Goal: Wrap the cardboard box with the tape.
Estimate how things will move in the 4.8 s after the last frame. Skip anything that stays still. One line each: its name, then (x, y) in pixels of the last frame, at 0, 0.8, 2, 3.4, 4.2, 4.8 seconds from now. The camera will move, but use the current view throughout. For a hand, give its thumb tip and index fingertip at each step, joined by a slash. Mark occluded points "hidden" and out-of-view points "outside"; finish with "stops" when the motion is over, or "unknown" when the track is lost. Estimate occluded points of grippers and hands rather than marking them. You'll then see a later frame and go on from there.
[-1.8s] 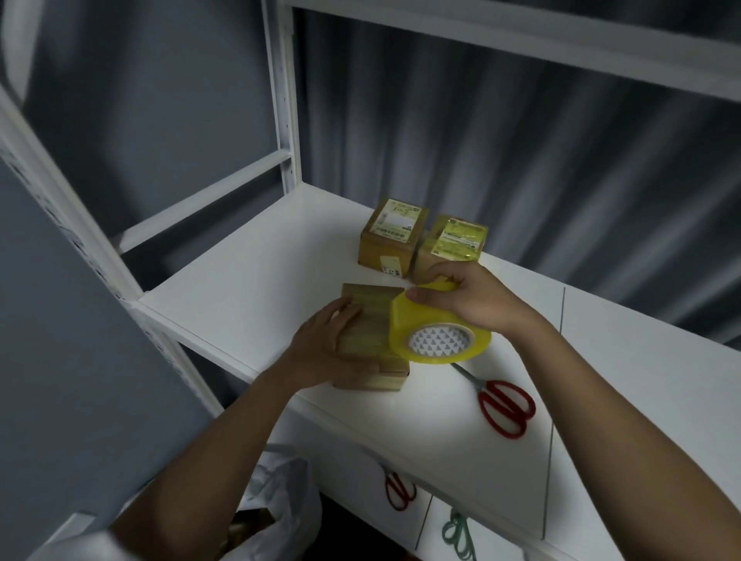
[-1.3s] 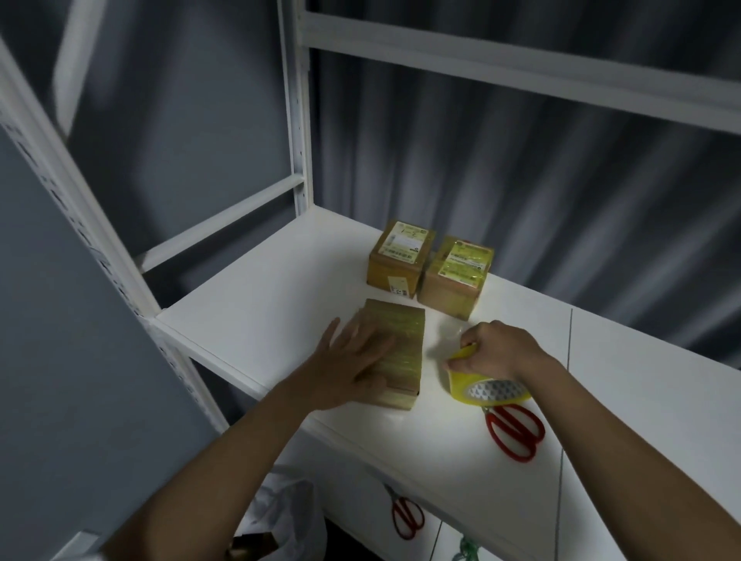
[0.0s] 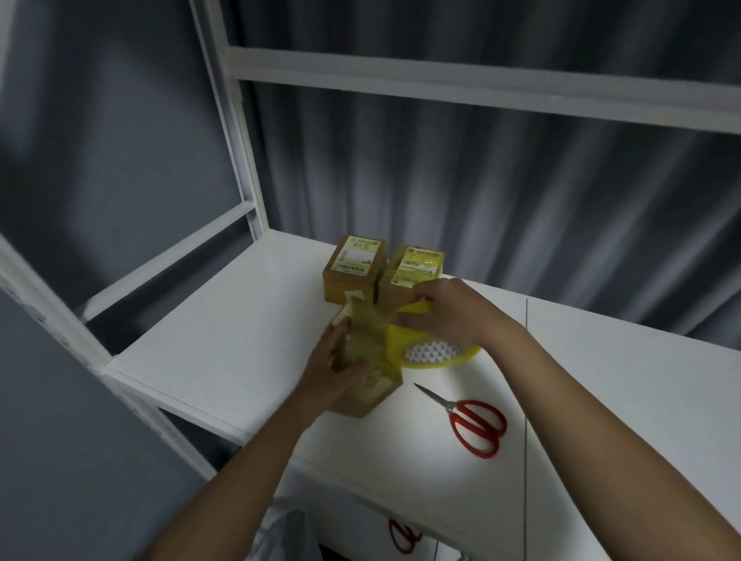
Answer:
tape-covered cardboard box: (365, 359) (350, 359) (345, 357) (359, 353) (388, 333) (389, 336)
yellow tape roll: (433, 339) (402, 334) (454, 371) (462, 378) (476, 361) (476, 361)
left hand: (378, 361)/(350, 315) (368, 382)/(349, 324) (347, 380)/(359, 353) (389, 326)/(340, 314) (406, 359)/(361, 304) (409, 360)/(362, 304)
right hand: (389, 312)/(392, 301) (387, 287)/(389, 290) (406, 355)/(425, 333) (449, 349)/(450, 357) (442, 420)/(457, 413) (476, 433)/(480, 415)

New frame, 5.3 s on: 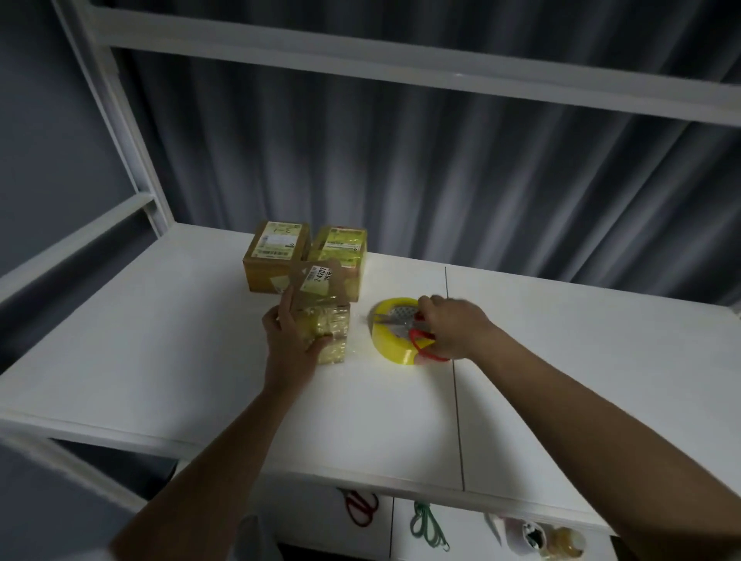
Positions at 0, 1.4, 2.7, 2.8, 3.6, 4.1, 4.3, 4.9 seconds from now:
tape-covered cardboard box: (321, 312) (300, 305) (284, 350) (284, 349) (283, 352) (282, 351) (281, 350) (283, 357)
red-handled scissors: (419, 335) (400, 363) (411, 362) stops
left hand: (334, 336)/(288, 290) (321, 324)/(267, 280) (286, 315)/(257, 305) (284, 317)/(260, 304) (272, 321)/(249, 310) (251, 312)/(235, 303) (258, 321)/(249, 300) (252, 321)/(243, 307)
right hand: (411, 357)/(423, 309) (407, 356)/(402, 351) (327, 343)/(332, 359) (320, 347)/(333, 363) (309, 352)/(310, 333) (314, 317)/(294, 313) (300, 308)/(292, 294) (299, 338)/(319, 326)

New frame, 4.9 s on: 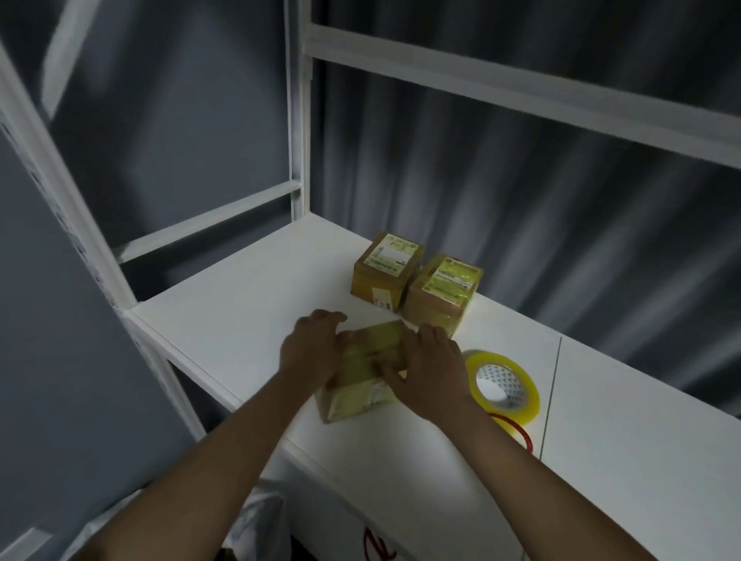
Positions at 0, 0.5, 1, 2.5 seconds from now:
tape-covered cardboard box: (362, 370) (364, 369) (376, 368) (307, 265)
left hand: (347, 325)/(343, 308) (364, 345)/(345, 317) (374, 339)/(364, 332) (299, 259)/(287, 244)
right hand: (385, 358)/(406, 353) (382, 348)/(376, 336) (385, 355)/(408, 333) (370, 302)/(372, 293)

